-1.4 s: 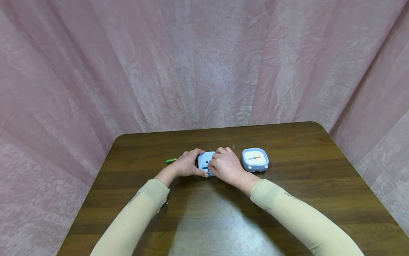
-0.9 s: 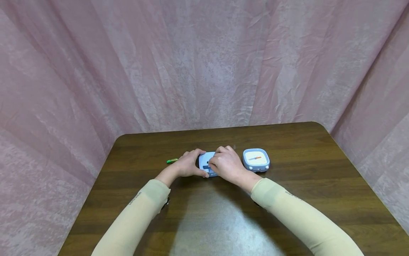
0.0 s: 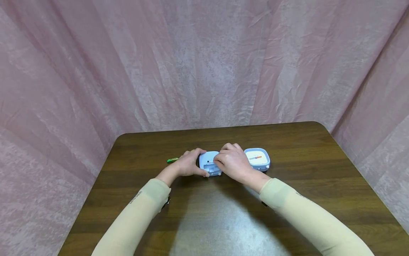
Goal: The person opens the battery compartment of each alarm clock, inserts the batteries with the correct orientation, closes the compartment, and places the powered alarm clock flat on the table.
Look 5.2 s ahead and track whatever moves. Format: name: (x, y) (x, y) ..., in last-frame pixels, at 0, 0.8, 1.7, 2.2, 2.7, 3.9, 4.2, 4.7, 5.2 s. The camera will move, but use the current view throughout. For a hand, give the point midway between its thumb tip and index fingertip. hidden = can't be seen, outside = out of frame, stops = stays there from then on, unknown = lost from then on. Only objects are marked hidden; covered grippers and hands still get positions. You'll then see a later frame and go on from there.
light blue battery cover: (213, 168) (232, 172) (237, 184) stops
right hand: (212, 162) (232, 170) (237, 183) (238, 186) (236, 179) (215, 161) (214, 162) stops

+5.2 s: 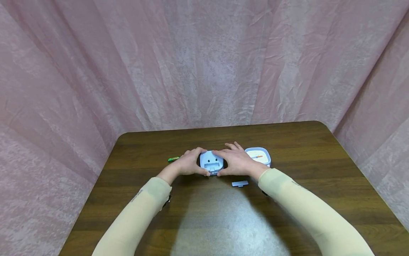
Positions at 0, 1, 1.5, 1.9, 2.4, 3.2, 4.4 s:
left hand: (207, 161) (207, 161) (197, 144) (187, 143) (178, 150) (178, 158) (177, 159)

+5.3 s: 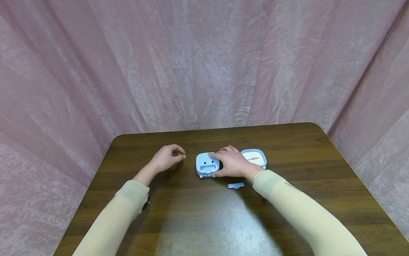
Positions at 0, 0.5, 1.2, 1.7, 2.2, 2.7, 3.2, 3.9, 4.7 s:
green and yellow battery: (182, 156) (184, 154) (195, 157) (202, 160) (206, 162) (207, 164) (208, 164) (210, 166) (211, 167)
left hand: (183, 155) (186, 151) (196, 155) (202, 157) (207, 161) (209, 162) (211, 163) (211, 165) (212, 167)

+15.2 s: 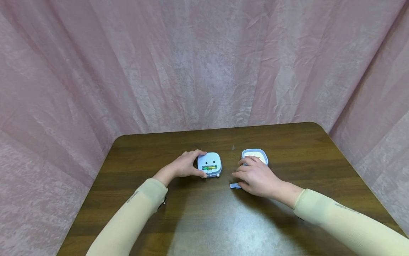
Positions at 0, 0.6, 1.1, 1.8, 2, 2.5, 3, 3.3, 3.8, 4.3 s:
light blue battery cover: (237, 186) (237, 185) (237, 185) (237, 185) (237, 185) (236, 185) (235, 185) (233, 182) (222, 171) (214, 170)
right hand: (234, 179) (238, 186) (237, 187) (237, 187) (237, 187) (236, 186) (236, 185) (233, 181) (223, 172) (217, 165)

